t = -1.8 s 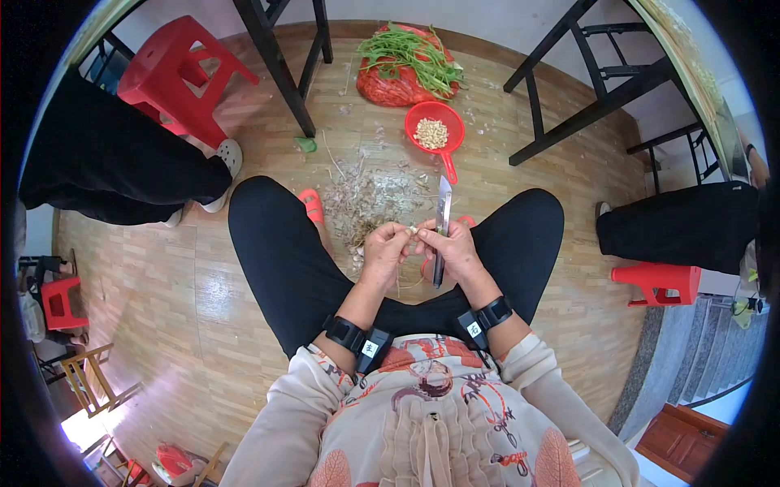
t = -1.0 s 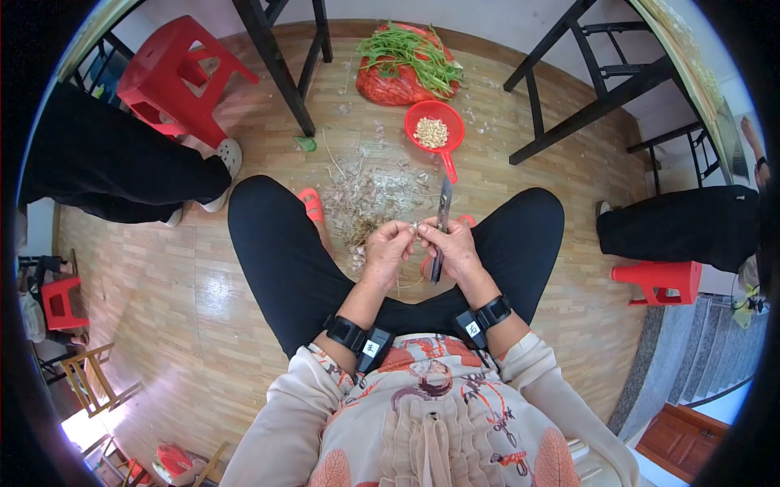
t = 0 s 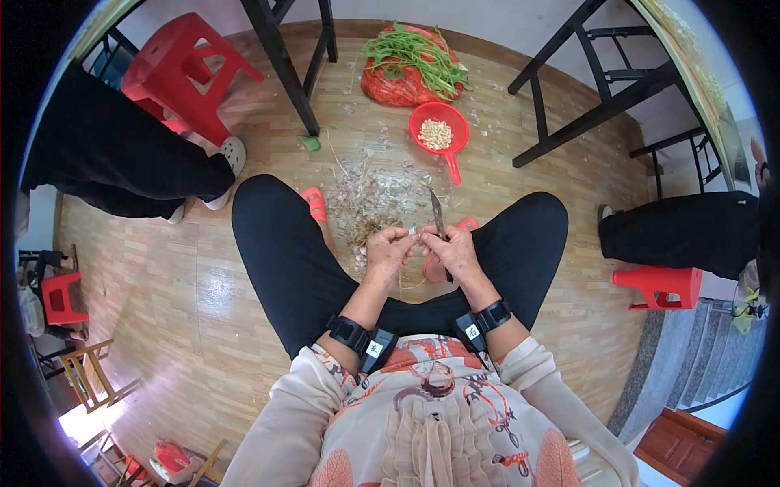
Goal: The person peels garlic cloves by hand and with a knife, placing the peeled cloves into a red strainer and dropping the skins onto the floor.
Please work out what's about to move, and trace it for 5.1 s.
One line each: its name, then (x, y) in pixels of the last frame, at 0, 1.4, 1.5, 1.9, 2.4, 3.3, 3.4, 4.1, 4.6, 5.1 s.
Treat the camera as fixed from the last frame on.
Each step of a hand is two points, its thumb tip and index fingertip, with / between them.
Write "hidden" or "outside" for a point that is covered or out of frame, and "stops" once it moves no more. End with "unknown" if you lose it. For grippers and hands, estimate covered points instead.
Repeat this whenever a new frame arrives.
dark-handled knife: (440, 228) (442, 235) (445, 236) (454, 235) (468, 196) (454, 207) (438, 221) (447, 233) (439, 236) (407, 233)
garlic bunch with dry stems: (403, 247) hidden hidden (403, 249) (400, 234) (394, 232) (394, 232) (404, 243) stops
small garlic clove: (414, 231) (419, 238) (420, 238) (432, 229) hidden hidden hidden hidden hidden hidden
small garlic clove: hidden hidden hidden hidden hidden hidden hidden (421, 236) (410, 234) (402, 232)
left hand: (416, 236)/(415, 234) (419, 240)/(419, 242) (419, 242)/(420, 243) (415, 233)/(413, 243) (401, 240)/(404, 229) (401, 232)/(399, 228) (401, 232)/(398, 225) (413, 238)/(413, 235) (404, 232)/(407, 231) (400, 231)/(401, 233)
right hand: (424, 238)/(421, 235) (424, 241)/(420, 239) (426, 239)/(423, 238) (440, 226)/(435, 226) (456, 181)/(455, 182) (437, 191)/(436, 196) (423, 218)/(422, 215) (430, 233)/(428, 229) (428, 229)/(421, 227) (418, 240)/(411, 229)

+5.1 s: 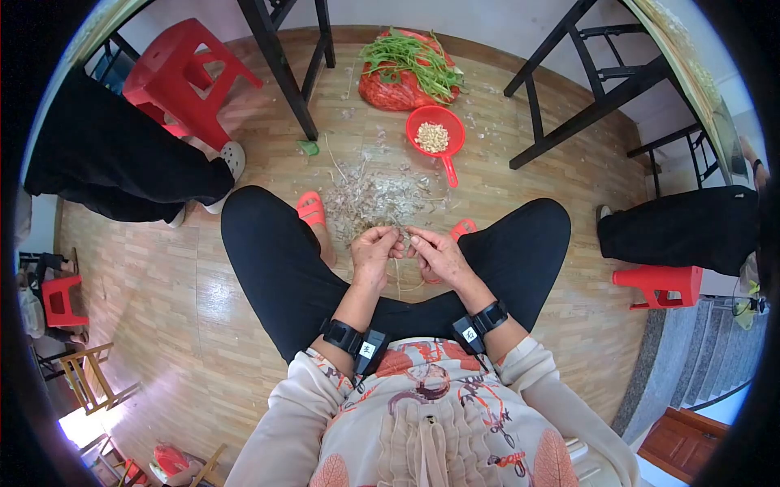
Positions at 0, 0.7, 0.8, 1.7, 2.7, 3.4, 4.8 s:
dark-handled knife: (403, 233) (403, 234) (405, 233) (419, 249) (402, 232) (415, 248) (437, 237)

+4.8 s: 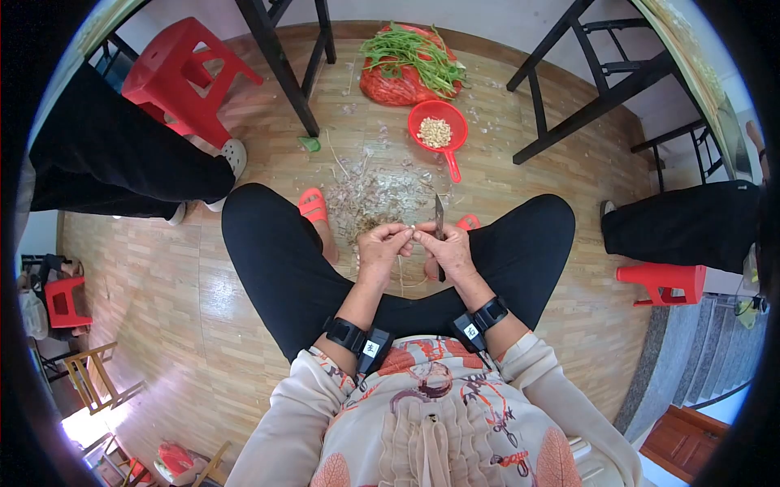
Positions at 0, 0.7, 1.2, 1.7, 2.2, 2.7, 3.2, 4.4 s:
dark-handled knife: (440, 234) (431, 235) (440, 236) (447, 232) (445, 232) (440, 234) (441, 237) (464, 148)
garlic bunch with dry stems: (399, 242) (400, 245) (400, 246) (397, 243) (401, 245) (401, 246) (401, 247) (393, 226)
left hand: (408, 231)/(409, 229) (412, 236)/(412, 237) (410, 236)/(410, 238) (400, 230)/(404, 232) (413, 234)/(415, 233) (408, 237)/(410, 239) (408, 237)/(407, 242) (389, 224)/(394, 222)
right hand: (417, 234)/(417, 230) (419, 239)/(423, 235) (419, 238)/(419, 235) (428, 227)/(426, 226) (424, 229)/(423, 227) (420, 235)/(419, 231) (421, 233)/(419, 230) (451, 136)/(451, 132)

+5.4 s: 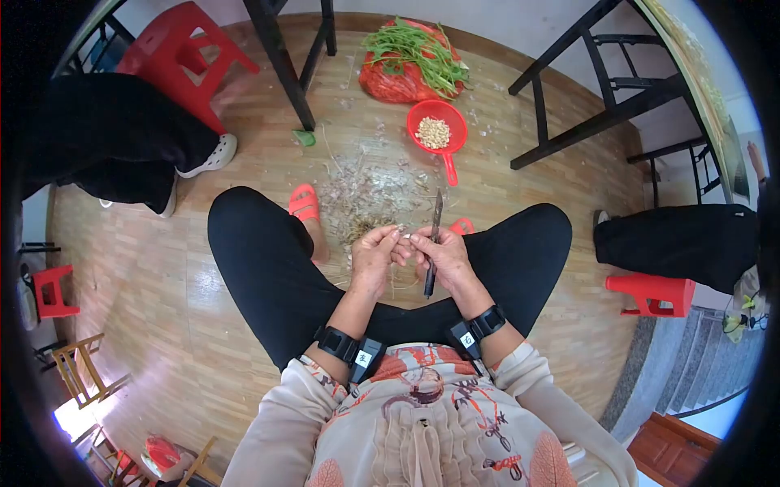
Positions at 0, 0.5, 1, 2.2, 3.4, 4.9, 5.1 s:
dark-handled knife: (434, 241) (438, 239) (437, 239) (430, 247) (400, 241) (432, 239) (433, 236)
left hand: (399, 230)/(404, 232) (407, 239)/(407, 234) (406, 239)/(408, 239) (407, 242)/(407, 235) (394, 242)/(398, 240) (405, 243)/(400, 226) (409, 245)/(409, 240)
right hand: (413, 237)/(415, 237) (421, 230)/(419, 236) (417, 235)/(418, 240) (417, 232)/(415, 244) (405, 251)/(402, 232) (411, 240)/(411, 235) (413, 239)/(413, 236)

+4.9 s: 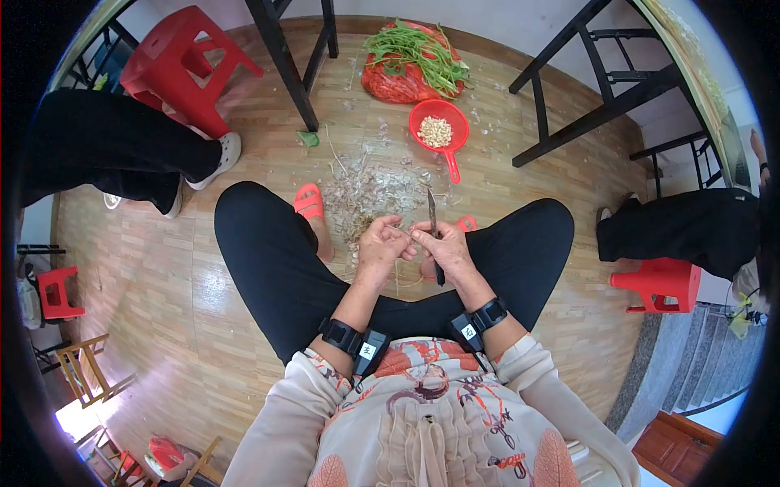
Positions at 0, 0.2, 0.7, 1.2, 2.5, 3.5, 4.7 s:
left hand: (408, 236)/(403, 219) (411, 238)/(411, 233) (408, 233)/(409, 230) (408, 237)/(410, 239) (409, 229)/(414, 233) (406, 239)/(405, 242) (407, 234)/(409, 237)

